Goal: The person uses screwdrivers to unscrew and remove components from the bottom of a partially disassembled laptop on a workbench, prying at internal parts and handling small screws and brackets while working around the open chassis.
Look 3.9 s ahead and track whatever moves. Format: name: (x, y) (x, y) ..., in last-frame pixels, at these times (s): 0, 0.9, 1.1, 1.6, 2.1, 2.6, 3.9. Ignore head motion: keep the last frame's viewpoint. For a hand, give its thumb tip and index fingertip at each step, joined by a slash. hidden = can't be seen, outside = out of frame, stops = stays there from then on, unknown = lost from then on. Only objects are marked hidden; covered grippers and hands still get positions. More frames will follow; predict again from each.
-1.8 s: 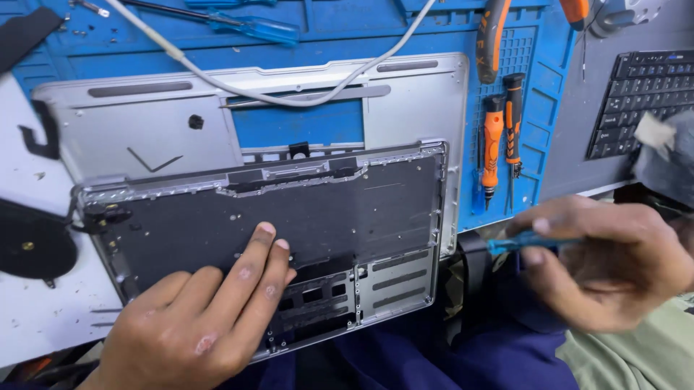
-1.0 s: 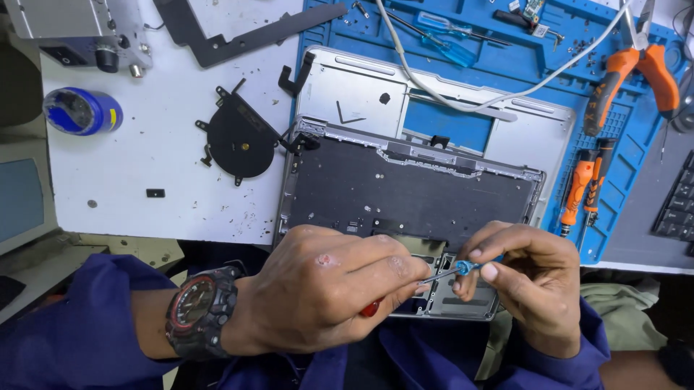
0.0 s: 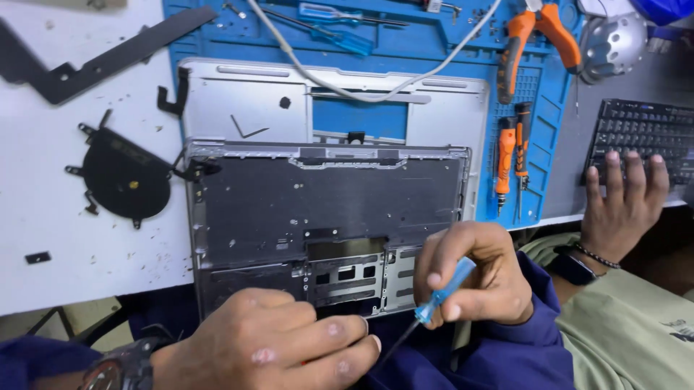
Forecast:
laptop top case with black keyboard backing: (329, 231) (326, 212) (326, 212) (327, 211) (327, 211) (335, 226) (339, 304)
blue-handled screwdriver: (430, 307) (519, 158) (518, 158) (517, 156) (511, 158) (523, 175) outside
left hand: (363, 358)/(374, 348) (322, 265)/(327, 219) (320, 264)/(326, 220) (325, 266)/(327, 220) (323, 266)/(330, 220) (325, 233)/(324, 226) outside
right hand: (444, 311)/(435, 282) (524, 155)/(535, 148) (529, 152)/(538, 141) (520, 150)/(535, 145) (499, 152)/(537, 123) (500, 176)/(560, 129) (435, 15)/outside

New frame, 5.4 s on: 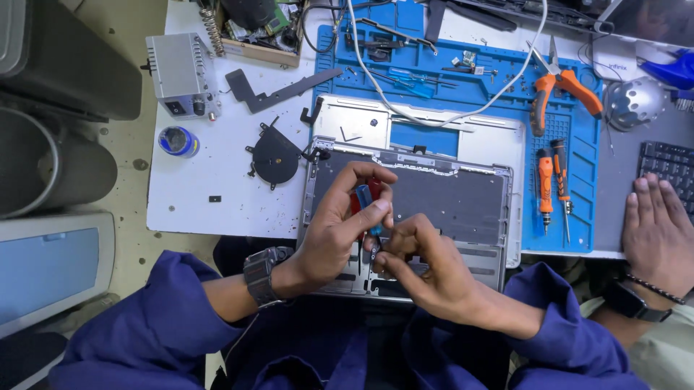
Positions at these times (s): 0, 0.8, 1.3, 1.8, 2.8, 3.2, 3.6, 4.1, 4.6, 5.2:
laptop top case with black keyboard backing: (412, 217) (412, 217) (412, 217) (412, 217) (412, 217) (412, 217) (407, 204) (403, 210) (401, 204) (401, 203)
blue-handled screwdriver: (370, 213) (370, 213) (366, 209) (374, 214) (358, 274) (389, 299) hidden hidden hidden hidden
red-handled screwdriver: (375, 195) (370, 191) (361, 187) (369, 186) (408, 261) (489, 230) (575, 197) (559, 170) (552, 166) (546, 168)
red-handled screwdriver: (357, 206) (356, 213) (351, 209) (357, 199) (366, 259) (374, 252) (381, 246) (375, 238) (369, 232) (369, 230)
left hand: (383, 200)/(395, 175) (379, 193)/(388, 178) (374, 186)/(381, 176) (384, 197)/(384, 167) (412, 266)/(413, 232) (410, 293)/(438, 269) (405, 223)/(404, 225) (396, 221)/(393, 211) (386, 225)/(399, 209) (388, 224)/(397, 208)
right hand: (378, 258)/(386, 248) (377, 279)/(362, 264) (374, 282)/(363, 273) (374, 270)/(378, 279) (411, 306)/(417, 301) (425, 295)/(421, 288) (566, 194)/(613, 186) (557, 171)/(585, 155) (550, 169)/(575, 150) (539, 169)/(567, 155)

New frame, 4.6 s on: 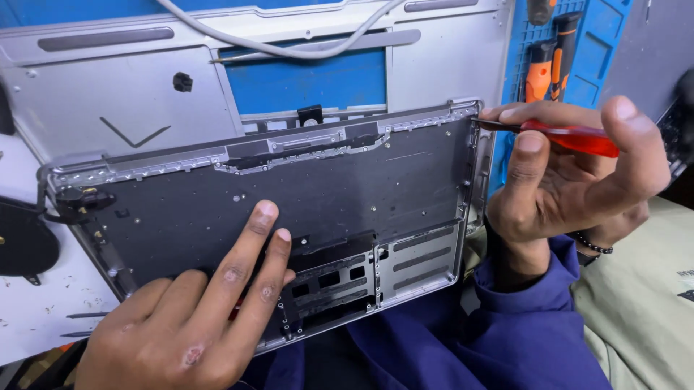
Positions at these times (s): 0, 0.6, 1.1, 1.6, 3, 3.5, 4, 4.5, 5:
laptop top case with black keyboard backing: (284, 222) (283, 222) (280, 224) (299, 280) (293, 287) (282, 297) (268, 302) (288, 284) (297, 266)
blue-handled screwdriver: hidden hidden hidden hidden (69, 290) (65, 314) (63, 320) hidden hidden
red-handled screwdriver: (553, 134) (541, 138) (536, 137) (503, 238) (421, 260) (422, 256) (429, 243) (507, 273) (549, 295)
left hand: (268, 270)/(282, 234) (268, 272)/(278, 235) (262, 276)/(280, 237) (257, 309)/(272, 270) (7, 311)/(10, 251) outside/(23, 297) outside/(20, 280) (175, 292)/(210, 287) (230, 272)/(248, 277)
right hand: (546, 127)/(618, 112) (525, 130)/(595, 118) (507, 133)/(599, 104) (461, 233)/(507, 214) (394, 258)/(409, 244) (393, 258)/(407, 241) (405, 248)/(420, 228) (467, 269)/(492, 251) (506, 270)/(545, 269)

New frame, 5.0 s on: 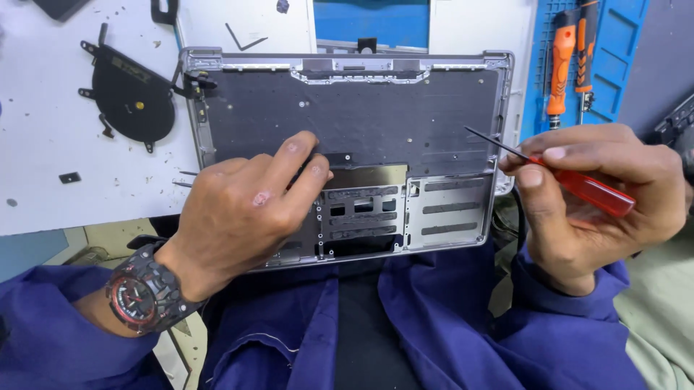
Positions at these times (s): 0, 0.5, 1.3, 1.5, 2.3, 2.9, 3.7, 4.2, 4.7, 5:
laptop top case with black keyboard backing: (349, 157) (353, 149) (347, 138) (351, 136) (374, 148) (380, 145) (392, 138) (396, 129) (384, 131) (370, 134)
red-handled screwdriver: (569, 179) (586, 162) (591, 105) (586, 119) (576, 119) (579, 119) (576, 132) stops
left hand: (297, 153)/(308, 168) (328, 151)/(334, 166) (342, 148)/(334, 163) (351, 142)/(341, 157) (449, 90)/(501, 83) (446, 87)/(511, 85) (479, 87)/(508, 93) (476, 84)/(512, 94) (473, 80)/(507, 93) (446, 77)/(502, 69)
right hand: (530, 158)/(566, 158) (551, 142)/(587, 136) (563, 92)/(594, 88) (564, 106)/(579, 107) (550, 112)/(565, 111) (553, 114)/(559, 110) (548, 122)/(561, 122) (549, 124)/(558, 125) (554, 125)/(565, 128) (552, 132)/(558, 130)

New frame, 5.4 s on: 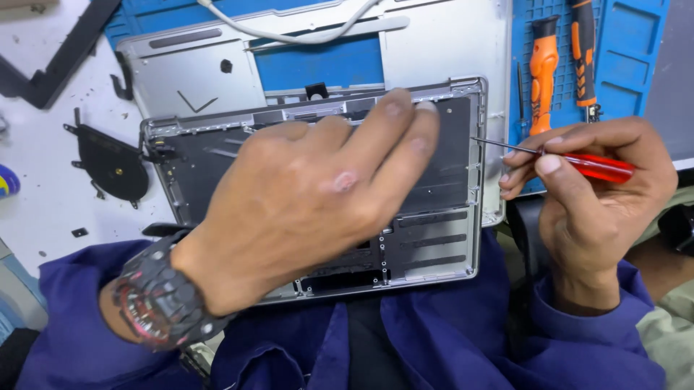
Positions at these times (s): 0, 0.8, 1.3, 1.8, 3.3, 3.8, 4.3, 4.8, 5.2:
laptop top case with black keyboard backing: (323, 195) (293, 210) (278, 209) (282, 209) (290, 203) (276, 209) (285, 205) stops
red-handled screwdriver: (569, 161) (395, 145) (342, 166) (345, 154) (336, 133) (323, 178) (331, 150) (332, 157) (330, 179)
left hand: (380, 123)/(412, 112) (241, 160)/(266, 144) (220, 163)/(238, 176) (229, 173)/(243, 189) (223, 175)/(236, 148) (228, 168)/(240, 181) (229, 168)/(245, 187) (228, 159)/(235, 190) (227, 128)/(245, 155)
right hand: (540, 148)/(560, 146) (416, 146)/(374, 144) (321, 149)/(304, 137) (319, 133)/(314, 135) (347, 129)/(331, 123) (294, 148)/(286, 136) (326, 138)/(308, 135) (327, 136)/(311, 137) (304, 141)/(302, 130)

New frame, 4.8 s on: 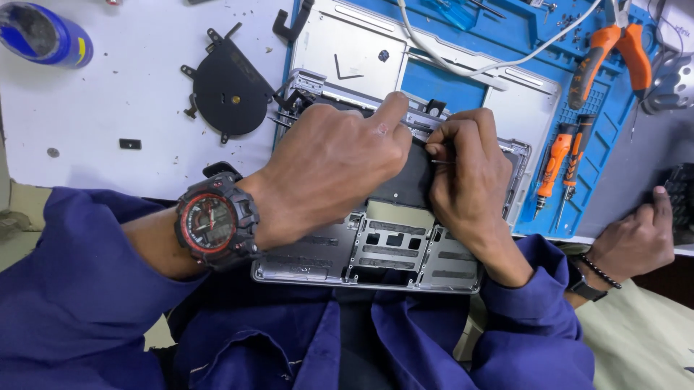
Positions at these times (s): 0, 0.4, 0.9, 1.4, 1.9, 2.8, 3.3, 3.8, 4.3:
laptop top case with black keyboard backing: (393, 190) (409, 187) (421, 165) (417, 154) (415, 167) (418, 159) (412, 192) (399, 208) (392, 205)
red-handled screwdriver: (447, 163) (450, 178) (435, 174) (448, 177) (442, 207) (445, 190) (556, 181) (536, 172) (534, 169)
left hand: (372, 134)/(368, 161) (402, 109)/(392, 135) (423, 107)/(416, 107) (411, 116)/(398, 121) (421, 126)/(398, 130) (409, 129)/(404, 126) (402, 134)/(414, 136) (404, 155)/(428, 154) (439, 148)/(432, 165)
right hand: (448, 145)/(437, 142) (437, 142)/(435, 134) (445, 142)/(437, 141) (429, 153)/(437, 139) (425, 186)/(432, 171) (429, 170)/(433, 156) (541, 152)/(528, 145) (505, 157)/(513, 153) (498, 150)/(508, 155)

